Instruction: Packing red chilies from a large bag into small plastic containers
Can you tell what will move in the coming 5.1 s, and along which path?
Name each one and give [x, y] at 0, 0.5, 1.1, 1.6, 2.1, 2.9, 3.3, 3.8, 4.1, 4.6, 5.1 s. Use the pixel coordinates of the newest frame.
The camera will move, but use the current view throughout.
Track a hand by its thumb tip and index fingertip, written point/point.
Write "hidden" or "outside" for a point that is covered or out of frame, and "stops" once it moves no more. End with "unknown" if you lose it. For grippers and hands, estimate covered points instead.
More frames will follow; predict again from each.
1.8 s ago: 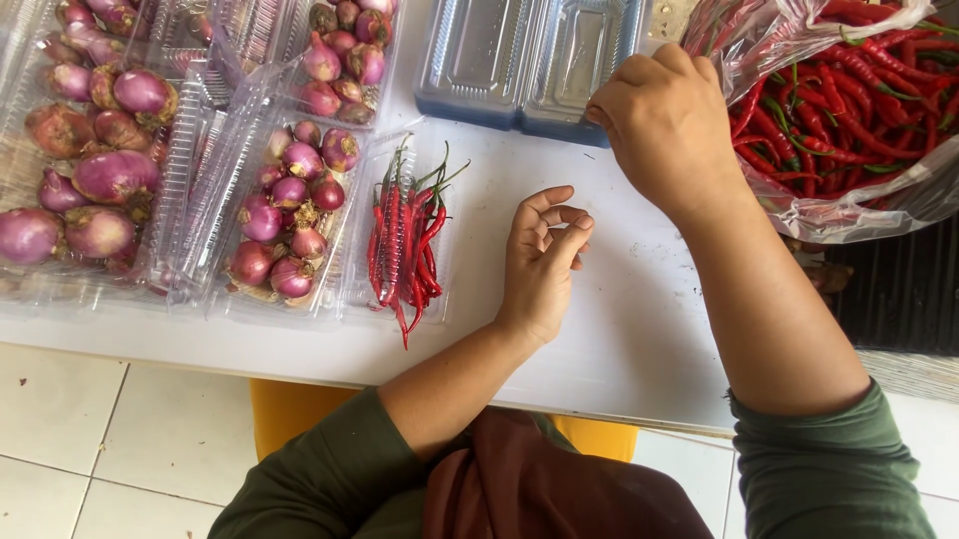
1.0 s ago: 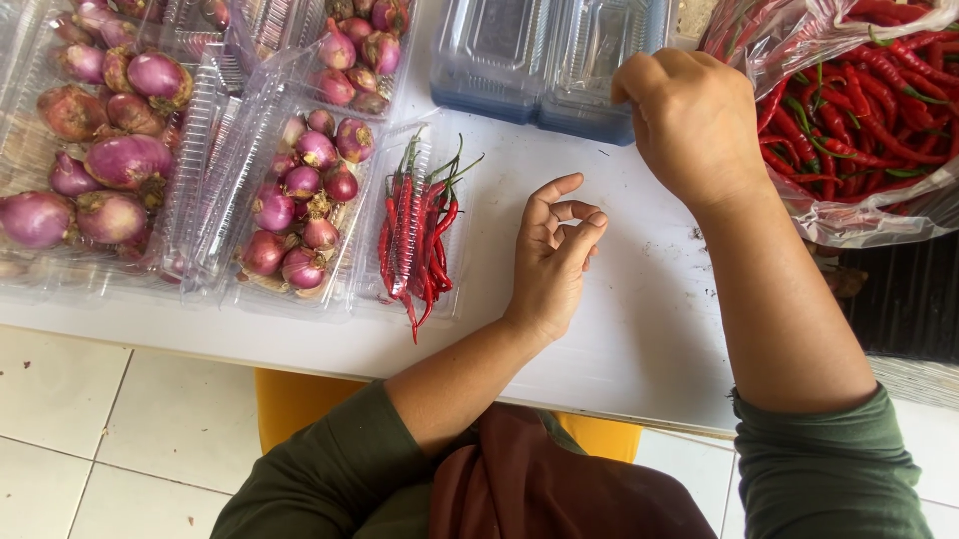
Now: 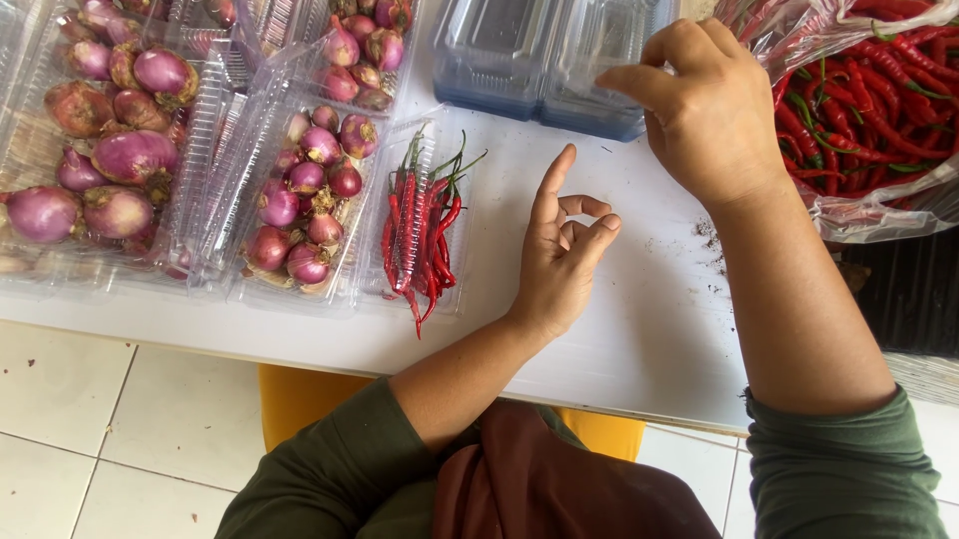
clear plastic clamshell container: [554, 42] [589, 25] [612, 220] [636, 266] [639, 270] [613, 284] [607, 273] [643, 263] [658, 269] [624, 265] [624, 265]
left hand: [612, 219]/[574, 150] [612, 219]/[589, 159] [534, 190]/[581, 163] [509, 212]/[572, 190] [494, 221]/[576, 195] [583, 347]/[513, 235] [562, 316]/[511, 235] [579, 330]/[533, 241] [569, 327]/[551, 251] [554, 312]/[543, 252] [536, 300]/[522, 251]
right hand: [667, 71]/[606, 70] [691, 53]/[666, 54] [721, 265]/[702, 262] [734, 309]/[694, 282] [722, 357]/[693, 285] [696, 259]/[702, 223] [686, 255]/[713, 244] [821, 116]/[813, 94] [788, 106]/[774, 83] [843, 85]/[838, 76] [901, 115]/[945, 103]

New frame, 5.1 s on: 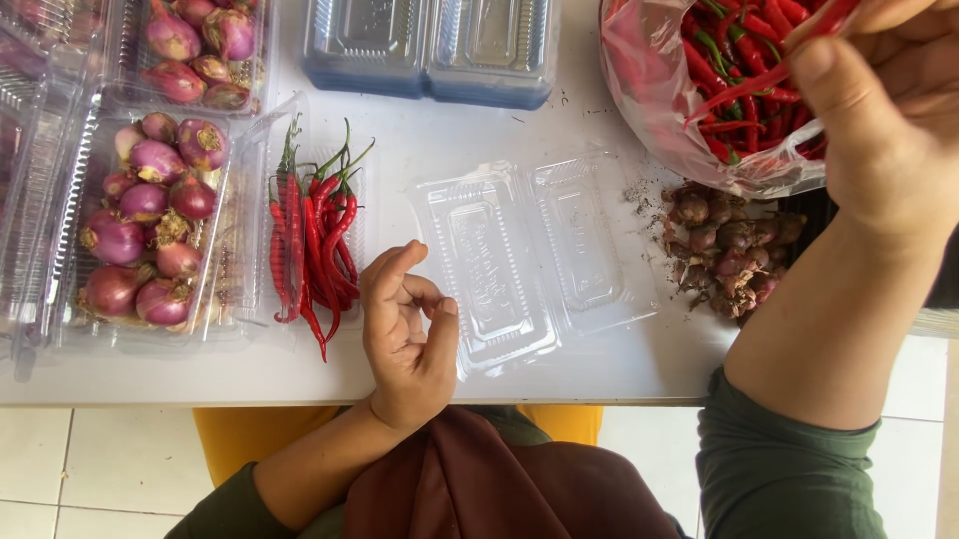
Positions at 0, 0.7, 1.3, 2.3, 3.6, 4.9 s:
thin curved red chili: [772, 72] [596, 260] [557, 243] stops
slender red chili: hidden hidden hidden [799, 70] [573, 228] [564, 239]
right hand: [805, 50]/[851, 30] [587, 238]/[581, 236] [652, 167]/[653, 171] [798, 43]/[814, 15] [619, 247]/[571, 242] [693, 61]/[700, 63]

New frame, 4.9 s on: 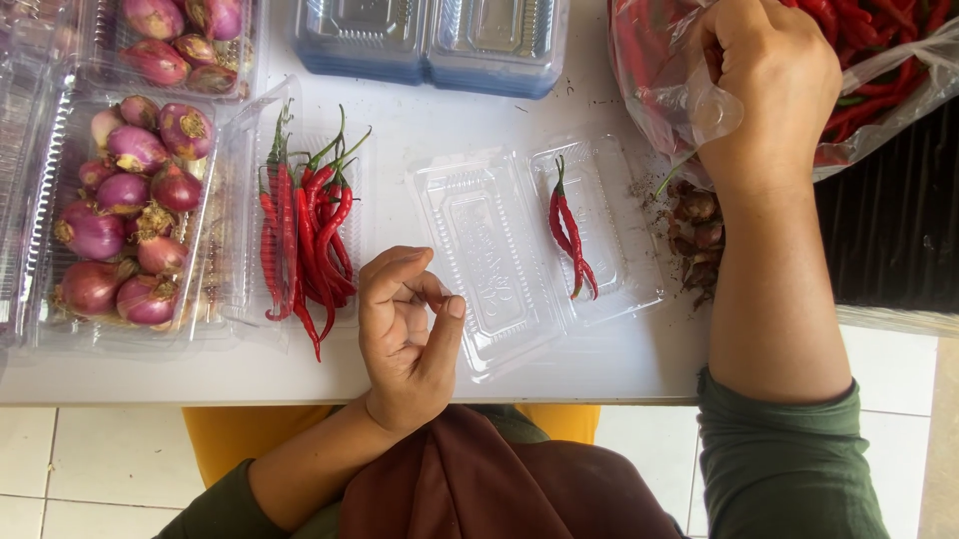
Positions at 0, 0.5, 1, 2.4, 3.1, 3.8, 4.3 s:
long-stemmed red chili: hidden [896, 13] [894, 81] [589, 229] [577, 238] stops
red chili with bent stem: hidden hidden hidden hidden hidden [796, 53] [615, 249]
right hand: [706, 50]/[714, 52] [890, 17]/[889, 52] [894, 61]/[898, 113] [607, 258]/[615, 261] [692, 153]/[698, 150] [854, 53]/[840, 54] [620, 242]/[604, 210]

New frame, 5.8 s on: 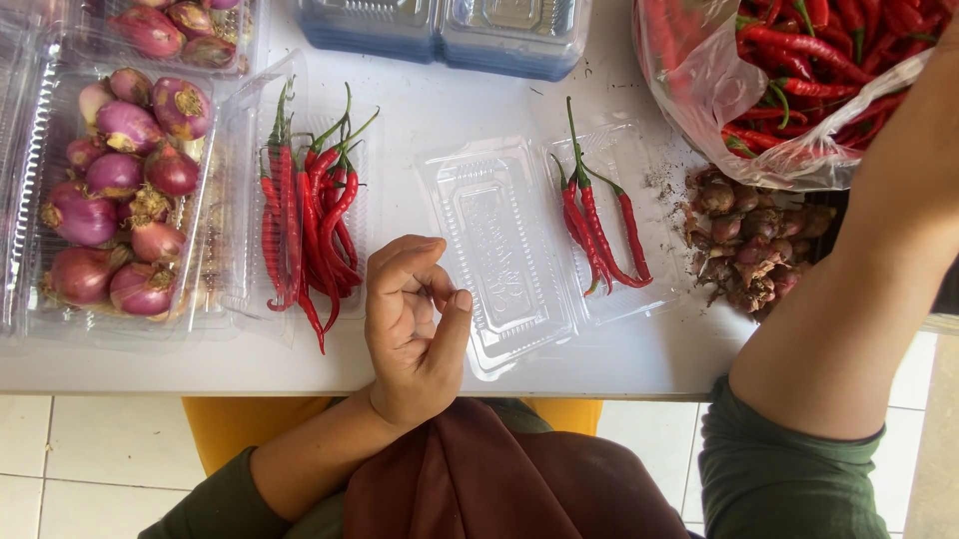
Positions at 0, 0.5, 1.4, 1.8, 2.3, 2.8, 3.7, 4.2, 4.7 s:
clear plastic clamshell container: [538, 244] [538, 244] [538, 244] [538, 244] [538, 244] [538, 244] [538, 244] [562, 237] [555, 234]
slim red chili: hidden [626, 208] [634, 235] [634, 235] [634, 235] [634, 235] [634, 235] hidden hidden
red chili: hidden hidden hidden hidden [957, 21] [824, 110] [631, 238] [622, 245] [622, 245]
left hand: [461, 293]/[434, 252] [462, 296]/[441, 258] [463, 296]/[439, 260] [463, 302]/[431, 256] [483, 309]/[426, 223] [495, 308]/[432, 231] [478, 305]/[425, 245] [479, 311]/[429, 252] [500, 342]/[481, 304]
right hand: [893, 49]/[882, 29] [635, 246]/[648, 240] outside/[930, 62] [819, 70]/[834, 39] [940, 23]/[937, 69] [928, 80]/[919, 98] [669, 236]/[671, 269] [686, 207]/[668, 196] [679, 212]/[663, 216]

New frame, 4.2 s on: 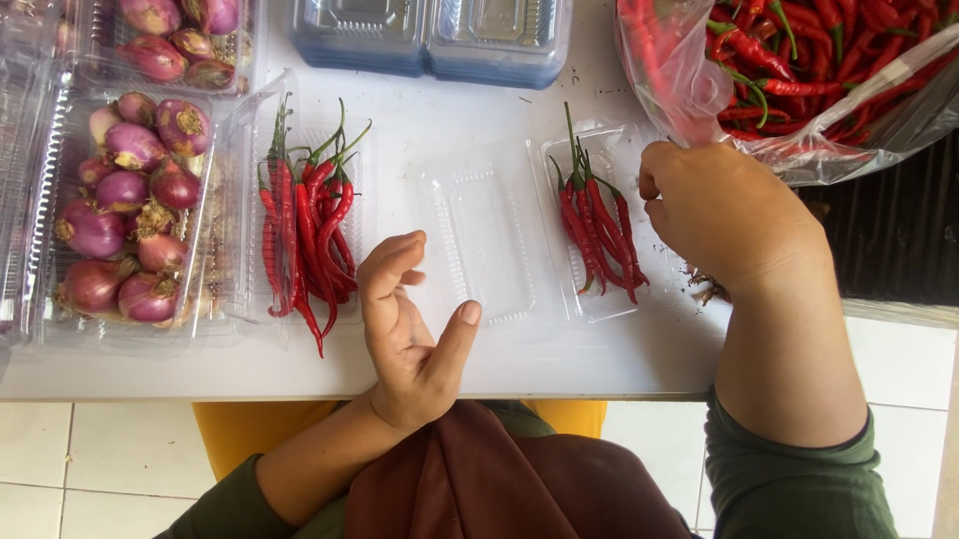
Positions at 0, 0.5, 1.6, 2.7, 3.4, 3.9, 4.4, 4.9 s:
long red chili: hidden hidden hidden hidden hidden [808, 95] [608, 257] [601, 229]
left hand: [467, 308]/[417, 252] [487, 338]/[467, 301] [534, 340]/[511, 246] [645, 184]/[666, 110] [619, 161]/[634, 97] [620, 154]/[623, 107] [500, 120]/[529, 85] [552, 170]/[578, 140]
right hand: [671, 203]/[655, 193] [664, 208]/[650, 213] [656, 206]/[651, 208] [861, 22]/outside unknown

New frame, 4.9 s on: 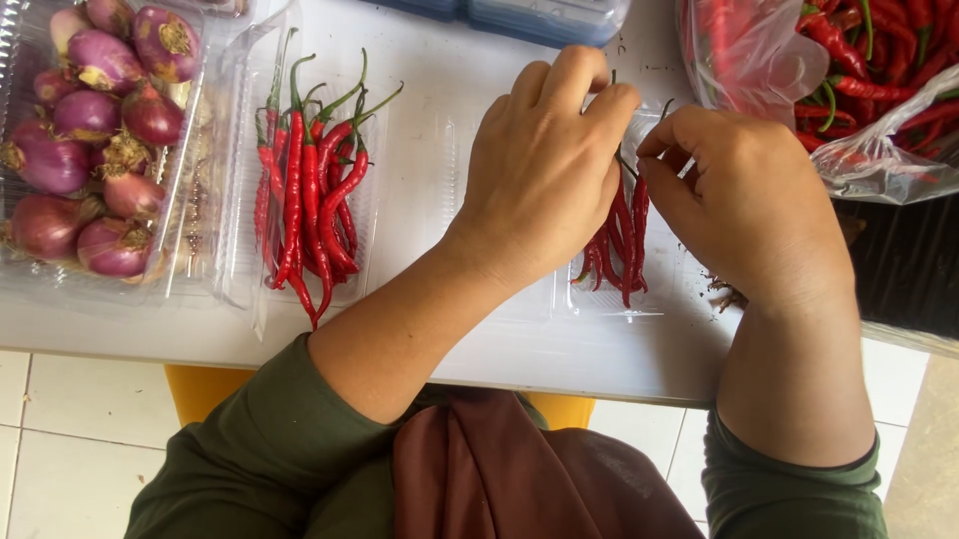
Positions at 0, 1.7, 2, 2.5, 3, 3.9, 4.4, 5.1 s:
long red chili: [640, 217] [690, 213] stops
long red chili: hidden outside [854, 190] [644, 235] [658, 236] stops
wavy red chili: hidden hidden hidden hidden hidden outside [938, 8] [744, 48]
left hand: [586, 143]/[623, 110] [677, 123]/[719, 54] [651, 107]/[701, 40] [656, 104]/[694, 31] [662, 112]/[707, 57] [661, 116]/[709, 60] [665, 116]/[707, 60] [661, 97]/[687, 84]
right hand: [651, 165]/[650, 158] outside [865, 188]/[883, 136] [633, 186]/[644, 188] [761, 98]/[770, 111] outside unknown

